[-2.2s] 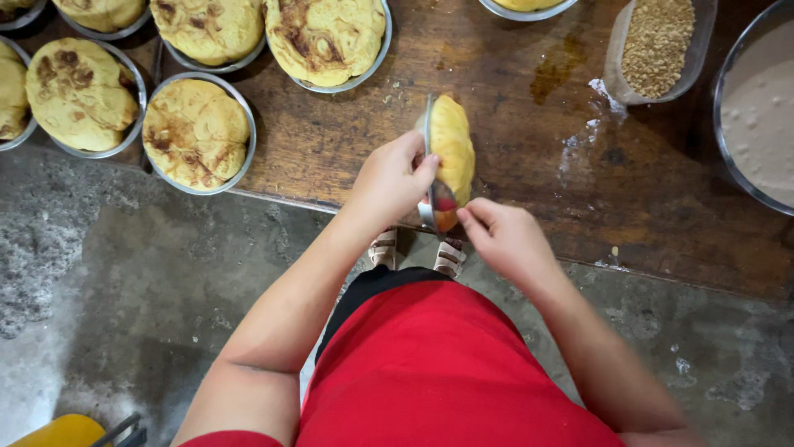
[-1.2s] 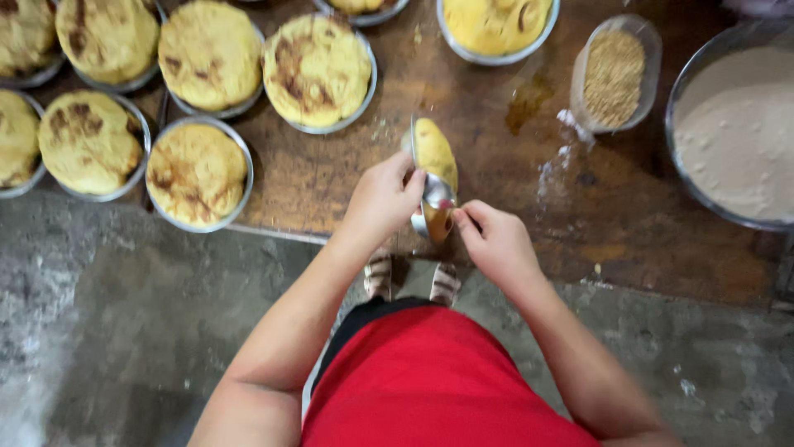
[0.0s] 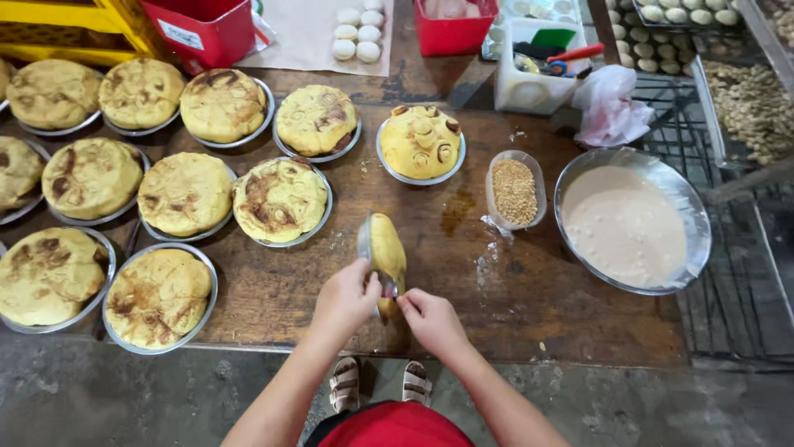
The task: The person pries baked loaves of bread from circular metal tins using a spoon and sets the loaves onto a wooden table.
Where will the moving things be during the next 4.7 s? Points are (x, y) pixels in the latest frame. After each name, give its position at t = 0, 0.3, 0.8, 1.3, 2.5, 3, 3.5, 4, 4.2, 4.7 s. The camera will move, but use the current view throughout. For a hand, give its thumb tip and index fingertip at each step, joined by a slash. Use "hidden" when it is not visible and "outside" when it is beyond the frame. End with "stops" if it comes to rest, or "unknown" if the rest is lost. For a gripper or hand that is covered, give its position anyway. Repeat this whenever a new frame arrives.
metal spoon: (391, 288) (392, 300) (383, 296) (390, 285) (381, 318) (379, 314) (382, 315) (375, 320) (381, 305) (380, 305)
round metal tin: (370, 263) (372, 261) (367, 269) (373, 247) (362, 285) (362, 282) (364, 274) (359, 278) (358, 262) (357, 266)
round yellow bread loaf: (388, 255) (391, 258) (384, 262) (393, 244) (378, 277) (378, 272) (378, 265) (375, 273) (377, 261) (374, 262)
left hand: (378, 274)/(372, 271) (377, 276)/(373, 271) (367, 272)/(363, 276) (383, 264)/(375, 254) (367, 270)/(360, 260) (367, 274)/(361, 266) (371, 266)/(363, 257) (365, 263)/(359, 246) (373, 278)/(356, 258) (362, 266)/(351, 268)
right hand: (402, 302)/(405, 305) (399, 306)/(398, 304) (396, 310)/(401, 314) (401, 293)/(403, 297) (387, 328)/(394, 331) (388, 321)/(396, 326) (389, 324)/(400, 327) (385, 326)/(396, 332) (388, 317)/(400, 325) (392, 318)/(403, 327)

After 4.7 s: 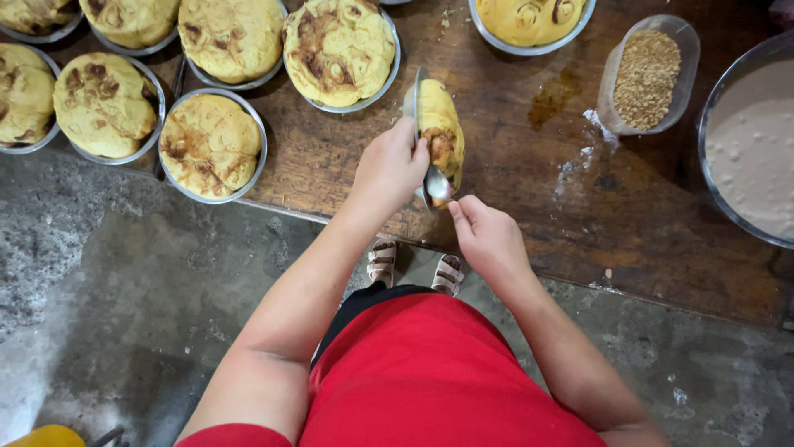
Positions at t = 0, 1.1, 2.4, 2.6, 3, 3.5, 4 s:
metal spoon: (440, 189) (438, 190) (457, 180) (454, 192) (453, 181) (454, 204) (453, 199)
round metal tin: (418, 139) (417, 143) (427, 132) (429, 139) (427, 150) (426, 155) (424, 148)
left hand: (424, 140)/(412, 141) (419, 146)/(410, 153) (437, 155)/(423, 154) (427, 151)/(423, 146) (420, 156)/(419, 150) (415, 158)/(417, 149) (423, 169)/(415, 162)
right hand: (452, 206)/(463, 216) (452, 201)/(463, 208) (471, 195)/(483, 202) (473, 200)/(479, 199) (471, 198)/(480, 202) (471, 213)/(482, 217) (468, 211)/(482, 219)

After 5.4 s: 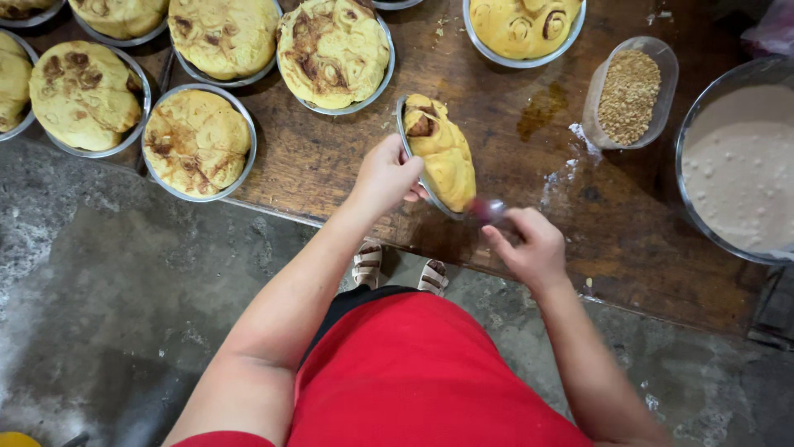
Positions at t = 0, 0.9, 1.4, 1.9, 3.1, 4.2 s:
metal spoon: (490, 212) hidden hidden hidden (496, 232) (482, 257)
round metal tin: (422, 159) (387, 185) (323, 180) (301, 154) (290, 182) (290, 182)
round yellow bread loaf: (440, 153) (497, 119) (324, 183) (300, 157) (288, 184) (288, 184)
round metal tin: (524, 24) (524, 24) (524, 24) (524, 24) (448, 190) (472, 214)
round yellow bread loaf: (524, 20) (524, 20) (524, 20) (524, 20) (468, 183) (495, 206)
left hand: (421, 159)/(419, 158) (348, 215)/(347, 210) (301, 219)/(304, 216) (274, 208)/(281, 205) (443, 216)/(436, 217) (481, 201)/(466, 203)
right hand: (484, 228)/(499, 223) (548, 131)/(511, 125) (380, 169)/(381, 160) (501, 54)/(499, 54) (510, 252)/(496, 250) (493, 268)/(495, 267)

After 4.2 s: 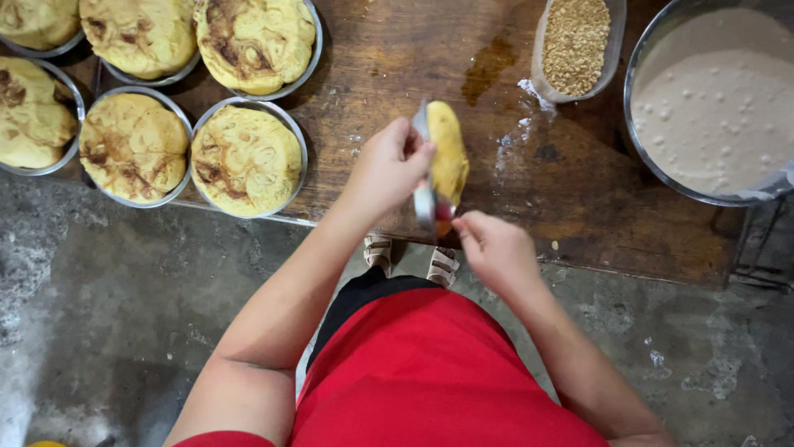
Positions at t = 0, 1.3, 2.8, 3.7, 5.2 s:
metal spoon: (447, 215) (438, 186) (444, 181) (447, 170) (456, 154)
round metal tin: (424, 168) (421, 129) (423, 135) (421, 127) (433, 100)
round yellow bread loaf: (447, 156) (446, 120) (447, 131) (449, 125) (459, 96)
left hand: (433, 153)/(419, 158) (427, 152)/(415, 149) (424, 140)/(413, 134) (428, 156)/(415, 159) (437, 113)/(420, 115)
right hand: (458, 224)/(462, 224) (450, 200)/(459, 206) (454, 198)/(468, 208) (458, 184)/(470, 191) (464, 170)/(476, 176)

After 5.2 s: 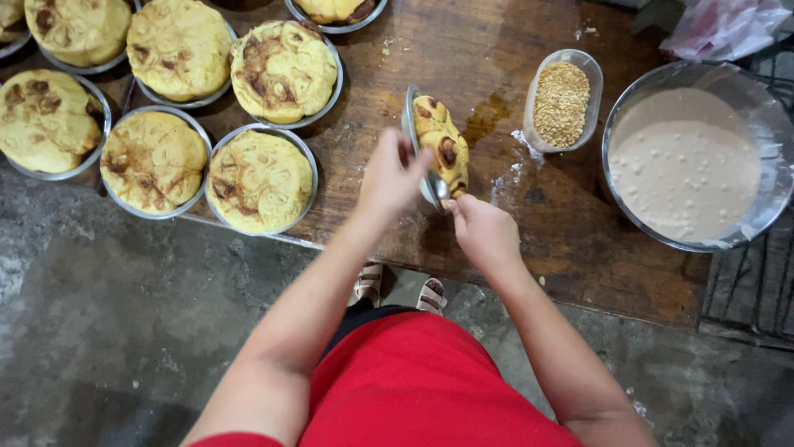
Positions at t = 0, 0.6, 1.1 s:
left hand: (427, 155)/(412, 157) (421, 153)/(412, 155) (423, 171)/(414, 175)

